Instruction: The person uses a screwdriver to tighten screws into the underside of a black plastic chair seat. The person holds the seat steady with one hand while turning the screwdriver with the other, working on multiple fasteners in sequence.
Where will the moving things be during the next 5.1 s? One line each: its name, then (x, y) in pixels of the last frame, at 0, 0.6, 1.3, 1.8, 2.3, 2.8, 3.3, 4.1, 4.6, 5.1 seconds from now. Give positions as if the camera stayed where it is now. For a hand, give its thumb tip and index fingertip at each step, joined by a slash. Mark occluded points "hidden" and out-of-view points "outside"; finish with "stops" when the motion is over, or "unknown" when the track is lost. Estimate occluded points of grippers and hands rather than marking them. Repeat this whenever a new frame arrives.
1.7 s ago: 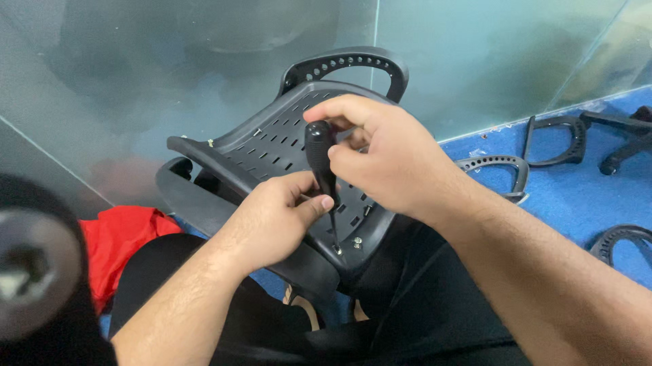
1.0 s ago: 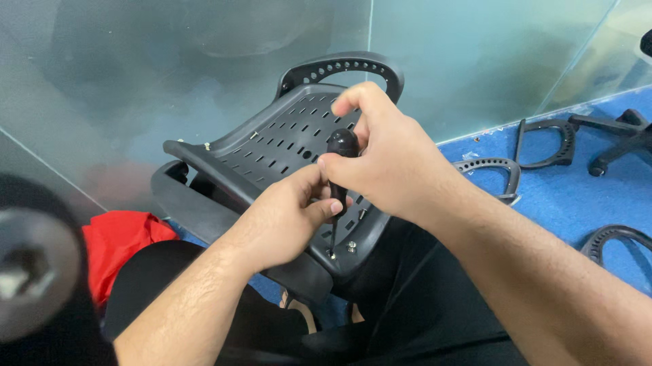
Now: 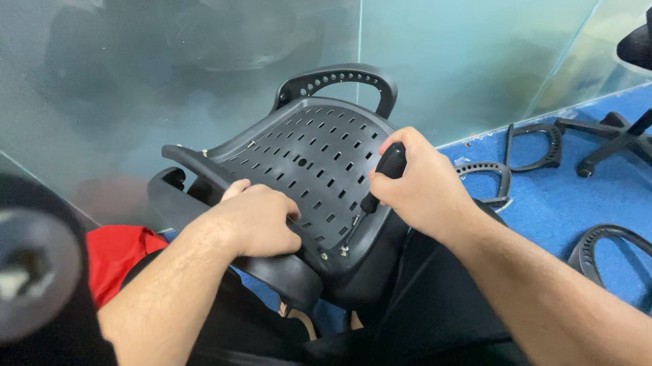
black-handled screwdriver: (374, 196) (372, 198) (384, 245) (386, 238) (387, 242) (359, 190) (363, 192) (336, 194) (326, 203) (307, 199)
small silver screw: (344, 251) (344, 251) (344, 251) (344, 251) (344, 251) (344, 251) (344, 251) (344, 251) (313, 261) (306, 259)
left hand: (292, 244)/(294, 222) (295, 235)/(284, 226) (316, 242)/(293, 226) (301, 264)/(289, 218) (282, 246)/(272, 217) (277, 239)/(273, 221) (298, 258)/(285, 235) (330, 210)/(318, 184) (331, 196)/(323, 193) (321, 202)/(317, 203)
right hand: (372, 175)/(387, 157) (376, 178)/(392, 151) (376, 199)/(377, 197) (376, 197)/(378, 192) (376, 189)/(379, 195) (381, 141)/(380, 146) (378, 141)/(378, 143) (332, 145)/(336, 151) (331, 171)/(320, 157) (315, 175)/(312, 164)

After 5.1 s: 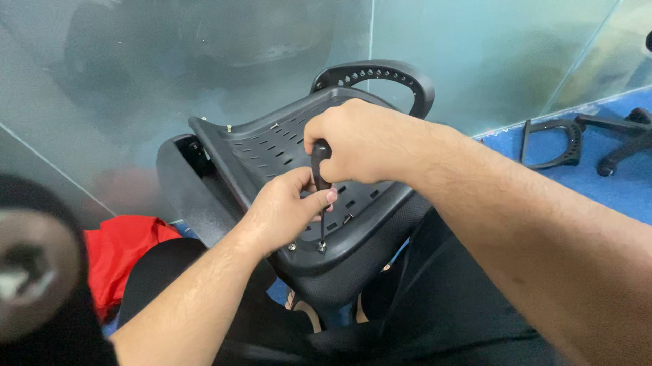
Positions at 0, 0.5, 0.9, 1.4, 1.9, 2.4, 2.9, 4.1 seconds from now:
small silver screw: (322, 246) (314, 257) (310, 261) (312, 260) (323, 253) (324, 245) stops
left hand: (336, 194)/(331, 195) (335, 201)/(329, 179) (338, 204)/(327, 193) (341, 206)/(330, 196) (341, 199)/(327, 184) (341, 203)/(323, 193) (343, 208)/(334, 190) (337, 205)/(326, 194)
right hand: (332, 165)/(329, 155) (335, 172)/(339, 156) (323, 179)/(329, 144) (310, 184)/(327, 171) (308, 168)/(331, 153) (305, 172)/(335, 160) (310, 178)/(328, 158) (308, 183)/(331, 166)

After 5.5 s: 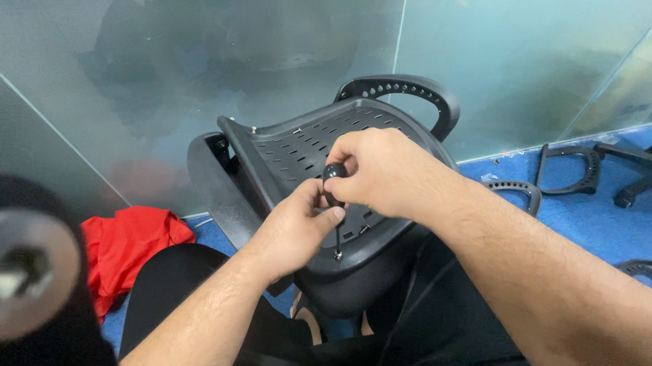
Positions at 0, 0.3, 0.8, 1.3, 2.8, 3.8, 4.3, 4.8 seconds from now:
left hand: (346, 209)/(340, 197) (348, 215)/(341, 197) (352, 214)/(340, 196) (348, 211)/(340, 199) (355, 215)/(345, 185) (349, 209)/(351, 197) (350, 211)/(347, 202) (362, 211)/(362, 209)
right hand: (327, 188)/(333, 165) (325, 188)/(347, 167) (324, 179)/(354, 169) (323, 184)/(361, 176) (338, 190)/(361, 178) (323, 187)/(358, 183) (329, 188)/(359, 181) (351, 197)/(347, 190)

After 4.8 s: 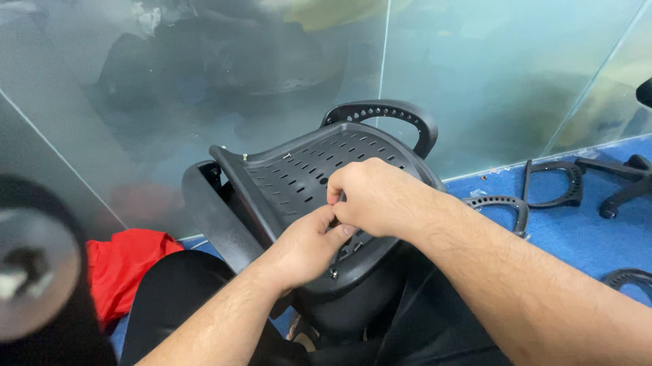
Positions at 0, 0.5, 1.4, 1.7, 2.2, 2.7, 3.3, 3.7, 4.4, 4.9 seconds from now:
black-handled screwdriver: (337, 224) (340, 234) (347, 226) (343, 228) (347, 220) (348, 223) (351, 224) (350, 227) stops
left hand: (355, 226)/(355, 224) (355, 232)/(354, 225) (353, 233)/(353, 227) (360, 234)/(347, 222) (364, 230)/(357, 206) (359, 227)/(350, 222) (362, 232)/(355, 223) (359, 236)/(354, 220) (354, 228)/(349, 209) (352, 223)/(349, 206)
right hand: (344, 213)/(340, 206) (329, 205)/(334, 205) (343, 217)/(353, 198) (335, 205)/(367, 206) (338, 200)/(371, 192) (354, 209)/(367, 191) (357, 216)/(366, 197) (340, 213)/(369, 197) (347, 216)/(359, 196) (350, 213)/(355, 194)

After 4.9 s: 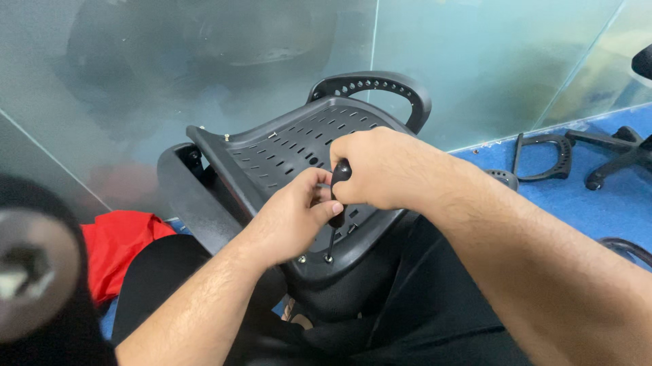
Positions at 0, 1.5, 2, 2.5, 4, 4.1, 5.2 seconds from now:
left hand: (344, 201)/(341, 184) (358, 218)/(346, 203) (355, 223)/(353, 215) (353, 222)/(346, 207) (353, 210)/(349, 196) (355, 218)/(338, 202) (346, 216)/(333, 200)
right hand: (342, 191)/(347, 171) (346, 205)/(370, 195) (331, 201)/(375, 218) (336, 194)/(368, 183) (343, 197)/(346, 172) (331, 194)/(357, 179) (325, 187)/(359, 184)

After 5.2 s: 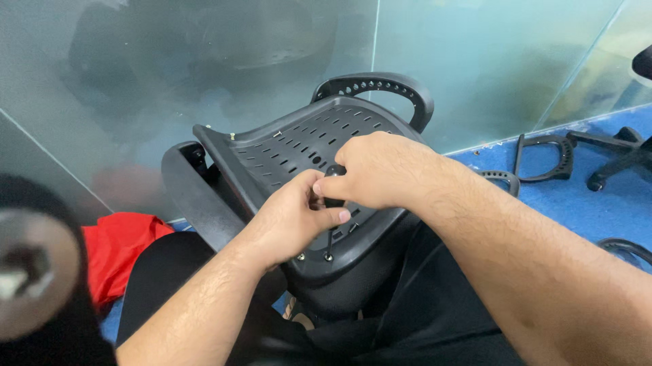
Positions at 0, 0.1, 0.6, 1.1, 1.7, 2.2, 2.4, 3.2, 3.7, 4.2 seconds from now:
black-handled screwdriver: (333, 206) (333, 208) (336, 210) (338, 216) (335, 216) (347, 211) (346, 217) (353, 226) (353, 213) (342, 233)
left hand: (346, 218)/(333, 201) (341, 214)/(334, 195) (347, 213)/(341, 195) (343, 217)/(340, 214) (341, 226)/(342, 215) (287, 207)/(269, 183) (286, 208)/(263, 179) (286, 234)/(269, 214) (301, 186)/(245, 156) (296, 178)/(240, 162)
right hand: (325, 189)/(359, 185) (323, 186)/(358, 184) (324, 181)/(359, 181) (348, 208)/(360, 191) (336, 203)/(367, 199) (368, 210)/(348, 190) (366, 211)/(358, 200) (356, 212)/(385, 215) (379, 205)/(359, 197) (359, 225)/(364, 219)

